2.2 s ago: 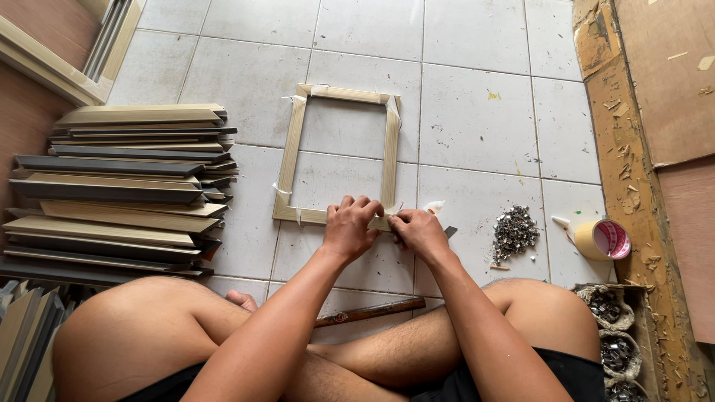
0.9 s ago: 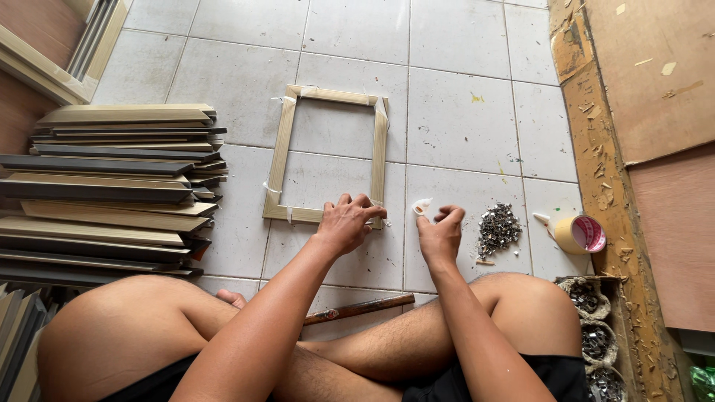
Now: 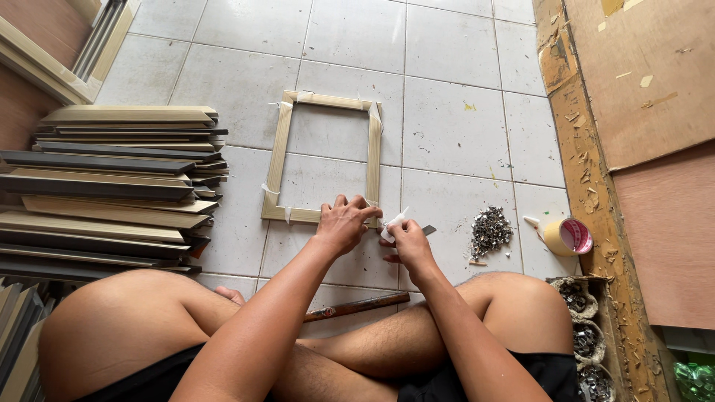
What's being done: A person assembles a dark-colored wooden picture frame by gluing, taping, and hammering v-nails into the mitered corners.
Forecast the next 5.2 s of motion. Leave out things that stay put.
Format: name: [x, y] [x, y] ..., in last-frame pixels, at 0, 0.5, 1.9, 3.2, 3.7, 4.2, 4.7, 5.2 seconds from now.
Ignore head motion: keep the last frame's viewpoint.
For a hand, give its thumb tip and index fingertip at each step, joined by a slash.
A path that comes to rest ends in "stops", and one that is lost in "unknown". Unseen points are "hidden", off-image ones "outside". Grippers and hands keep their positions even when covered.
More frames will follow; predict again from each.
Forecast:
small white glue bottle: [393, 227] [393, 232] [387, 238] [386, 237] [386, 237] [426, 199] [437, 197] [437, 197]
right hand: [388, 227]/[388, 228] [390, 240]/[395, 239] [385, 247]/[395, 249] [384, 245]/[395, 246] [384, 243]/[396, 246] [420, 202]/[430, 198] [378, 232]/[388, 219] [394, 225]/[394, 215]

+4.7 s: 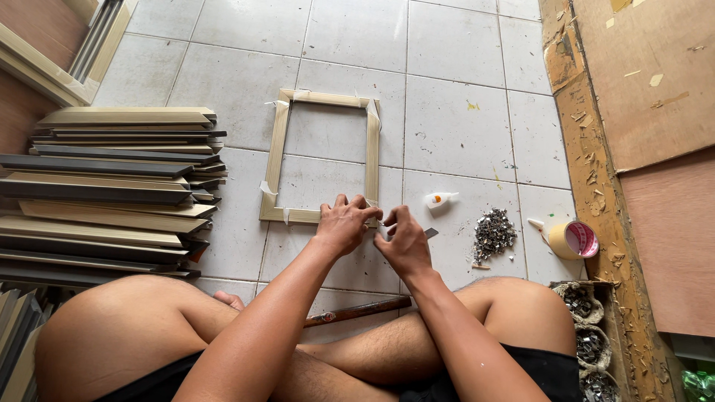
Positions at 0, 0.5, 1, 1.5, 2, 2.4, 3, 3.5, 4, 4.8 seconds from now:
taped wooden picture frame: [322, 157] [322, 158] [323, 157] [326, 156] [326, 157] [325, 157] [323, 156] [321, 152] [322, 161] [321, 177]
left hand: [365, 229]/[377, 217] [364, 228]/[377, 218] [366, 226]/[378, 219] [367, 226]/[378, 218] [367, 227]/[378, 217] [367, 227]/[378, 219] [365, 226]/[377, 217] [356, 226]/[366, 193] [353, 230]/[346, 216] [327, 230]/[309, 237]
right hand: [379, 235]/[389, 222] [395, 228]/[395, 217] [385, 227]/[382, 233] [432, 194]/[440, 189] [438, 197]/[448, 190] [436, 205]/[459, 187] [400, 203]/[404, 207] [402, 202]/[383, 218] [372, 219]/[371, 214] [369, 214]/[368, 212]

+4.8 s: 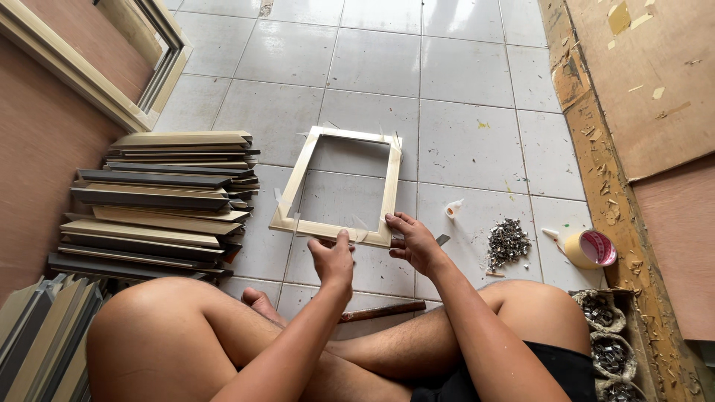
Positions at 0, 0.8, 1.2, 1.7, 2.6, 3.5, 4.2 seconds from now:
taped wooden picture frame: [341, 185] [452, 163] [428, 201] [440, 219] [440, 224] stops
small white glue bottle: [452, 209] [452, 209] [452, 209] [438, 205] [387, 224] stops
left hand: [346, 231]/[330, 239] [380, 242]/[380, 193] [367, 229]/[369, 197] [363, 233]/[372, 203] stops
right hand: [384, 218]/[383, 218] [384, 224]/[397, 221] [421, 224]/[422, 211] [432, 201]/[432, 199] [380, 228]/[379, 220] stops

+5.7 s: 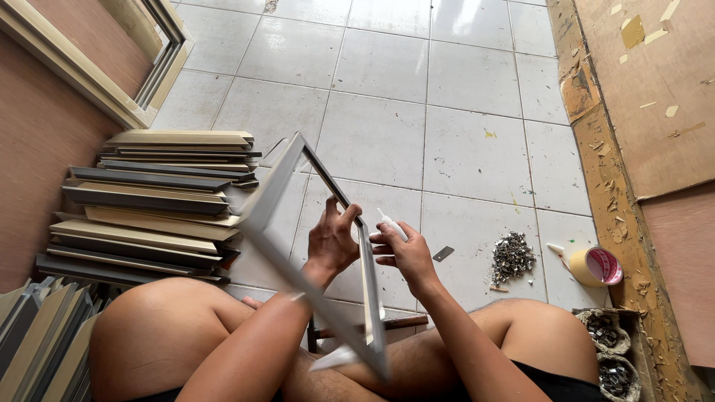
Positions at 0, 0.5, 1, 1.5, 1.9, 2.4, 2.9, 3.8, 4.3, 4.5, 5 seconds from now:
taped wooden picture frame: [313, 246] [272, 263] [271, 264] [270, 263] [270, 263] [270, 263] [269, 263] [268, 264] [342, 185] [399, 187] [400, 168]
small white glue bottle: [393, 228] [401, 225] [399, 228] [398, 227] [398, 228] [399, 227] [399, 227] [443, 232] [443, 232] [443, 232] hidden
left hand: [369, 234]/[358, 218] [348, 231]/[371, 211] [368, 234]/[371, 210] [349, 232]/[372, 210] [349, 232]/[371, 209] [349, 231]/[372, 208] [349, 230]/[369, 208] [336, 227]/[359, 212] [350, 261]/[335, 247] [348, 257]/[341, 238] [341, 191]/[357, 192]
right hand: [381, 224]/[376, 226] [390, 222]/[393, 226] [385, 229]/[390, 233] [385, 228]/[389, 231] [386, 228]/[389, 232] [387, 227]/[390, 232] [389, 227]/[392, 233] [451, 248]/[468, 227] [378, 288]/[391, 249] [381, 250]/[377, 230] [364, 201]/[364, 186]

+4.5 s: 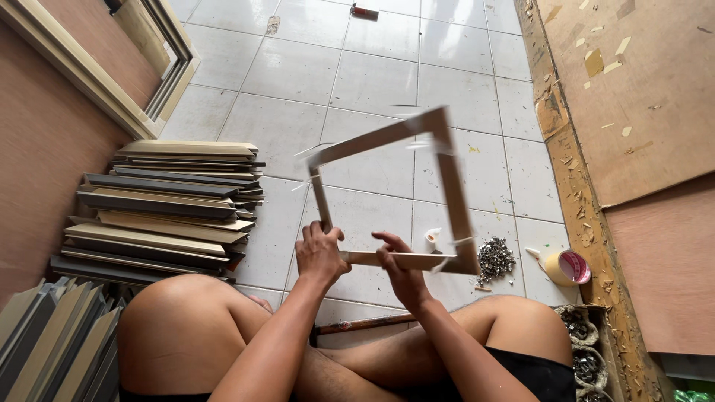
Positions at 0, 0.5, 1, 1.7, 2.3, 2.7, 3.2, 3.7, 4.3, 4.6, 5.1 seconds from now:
taped wooden picture frame: [393, 195] [395, 179] [346, 198] [398, 168] [426, 153] [438, 164] [430, 217] [411, 237] [441, 250] stops
small white glue bottle: [432, 236] hidden hidden hidden hidden hidden hidden [419, 229] [387, 241] stops
left hand: [346, 259]/[339, 242] [342, 198]/[356, 200] [278, 158]/[291, 173] [386, 235]/[367, 244] [379, 218]/[365, 201] [379, 239]/[363, 193] [372, 245]/[371, 210] [365, 249]/[369, 213] [364, 246]/[377, 217] stops
right hand: [378, 251]/[374, 234] [364, 207]/[362, 194] [453, 189]/[418, 196] [427, 217]/[417, 211] [395, 239]/[411, 221] [390, 240]/[405, 231] [409, 250]/[409, 231] [412, 229]/[412, 226] [381, 243]/[380, 237] stops

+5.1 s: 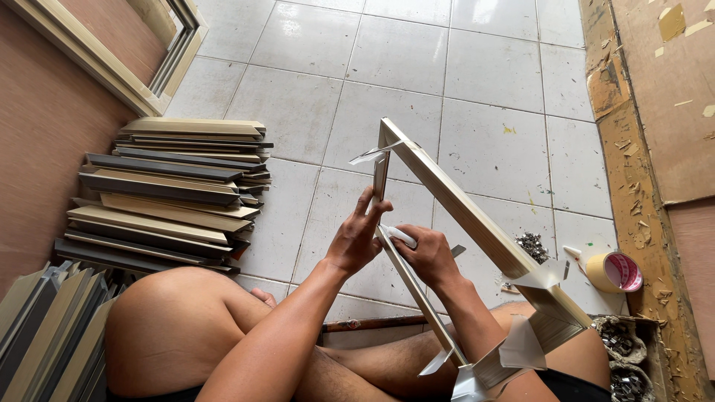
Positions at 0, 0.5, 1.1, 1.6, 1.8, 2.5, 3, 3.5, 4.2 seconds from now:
taped wooden picture frame: [464, 251] [464, 250] [441, 230] [333, 243] [282, 265] [276, 270] stops
small white glue bottle: [401, 237] [402, 236] [410, 227] [411, 229] [415, 227] [428, 222] [426, 221] [426, 221] [432, 220]
left hand: [376, 240]/[390, 210] [376, 241]/[390, 210] [377, 237]/[381, 200] [383, 232]/[376, 200] [367, 231]/[379, 210] [397, 230]/[385, 202] [393, 229]/[388, 198] [398, 228]/[387, 198] [399, 226]/[384, 197]
right hand: [393, 238]/[390, 230] [395, 238]/[392, 230] [401, 225]/[401, 223] [401, 225]/[397, 226] [402, 223]/[402, 224] [408, 217]/[413, 236] [407, 217]/[414, 236] [404, 215]/[411, 235] [415, 209]/[417, 231]

